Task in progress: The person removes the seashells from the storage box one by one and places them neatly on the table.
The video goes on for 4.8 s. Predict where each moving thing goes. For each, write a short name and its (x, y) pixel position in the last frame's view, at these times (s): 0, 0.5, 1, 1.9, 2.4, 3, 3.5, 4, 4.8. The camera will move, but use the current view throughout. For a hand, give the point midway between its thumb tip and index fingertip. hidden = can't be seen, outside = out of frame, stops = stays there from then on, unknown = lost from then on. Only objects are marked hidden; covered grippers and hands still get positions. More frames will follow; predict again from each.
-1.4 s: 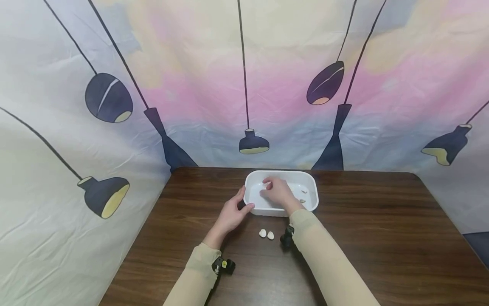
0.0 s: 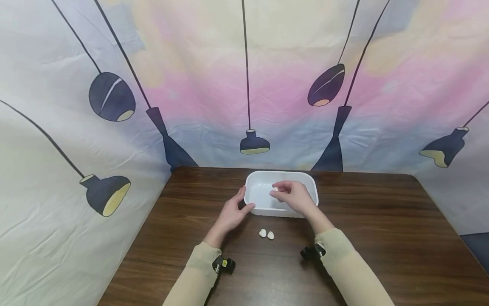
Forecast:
white seashell: (275, 190) (276, 201) (284, 224) (284, 235) (286, 235) (286, 235) (282, 236) stops
right hand: (265, 191) (266, 202) (273, 228) (275, 241) (277, 241) (281, 240) (277, 239) stops

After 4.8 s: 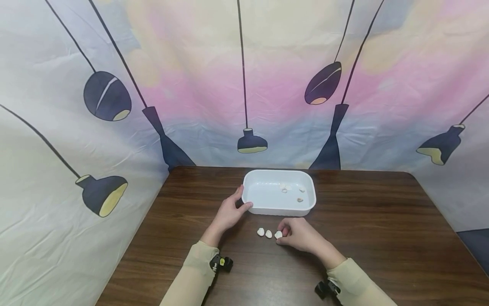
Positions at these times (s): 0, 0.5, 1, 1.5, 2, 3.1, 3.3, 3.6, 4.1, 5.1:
right hand: (273, 239) (272, 238) (271, 238) (274, 235) (277, 225) (276, 186) (277, 185) (277, 185) (278, 188) (275, 190)

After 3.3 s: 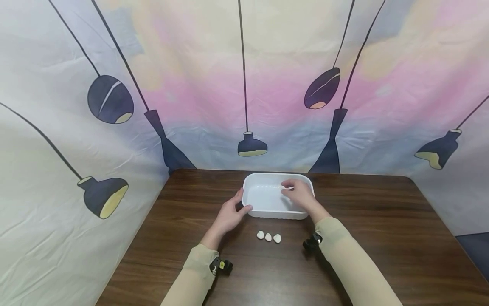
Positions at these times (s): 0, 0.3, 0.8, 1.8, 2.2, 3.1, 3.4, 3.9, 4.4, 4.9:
white seashell: (284, 189) (284, 189) (285, 189) (282, 192) (282, 192) (281, 192) (279, 193) stops
right hand: (276, 188) (277, 188) (278, 191) (275, 193) (274, 193) (274, 194) (272, 196) stops

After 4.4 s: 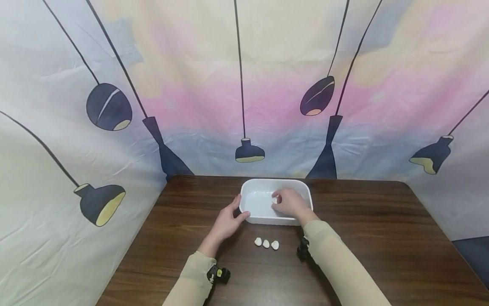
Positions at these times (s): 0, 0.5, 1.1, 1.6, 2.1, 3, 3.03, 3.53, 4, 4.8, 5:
white seashell: (274, 201) (275, 200) (275, 194) (279, 193) (286, 198) (285, 234) (286, 235) (286, 244) stops
right hand: (268, 202) (268, 202) (267, 195) (271, 194) (279, 200) (279, 239) (280, 240) (280, 248) stops

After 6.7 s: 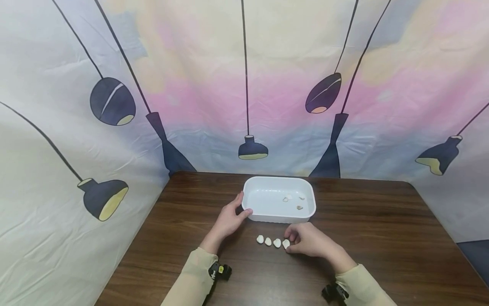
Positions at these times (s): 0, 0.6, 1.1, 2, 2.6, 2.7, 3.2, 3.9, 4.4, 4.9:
right hand: (281, 247) (283, 216) (281, 200) (285, 197) (282, 198) stops

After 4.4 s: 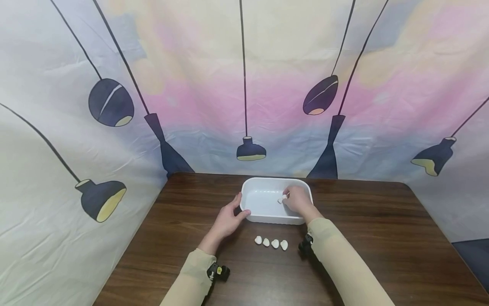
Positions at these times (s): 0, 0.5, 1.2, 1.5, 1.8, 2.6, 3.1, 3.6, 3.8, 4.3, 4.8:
white seashell: (283, 197) (284, 198) (283, 197) (282, 198) (283, 199) (290, 192) (294, 188) (298, 192) (300, 198) (299, 212) (297, 228)
right hand: (279, 199) (279, 200) (278, 200) (277, 201) (279, 202) (280, 193) (285, 188) (290, 193) (291, 198) (289, 213) (288, 231)

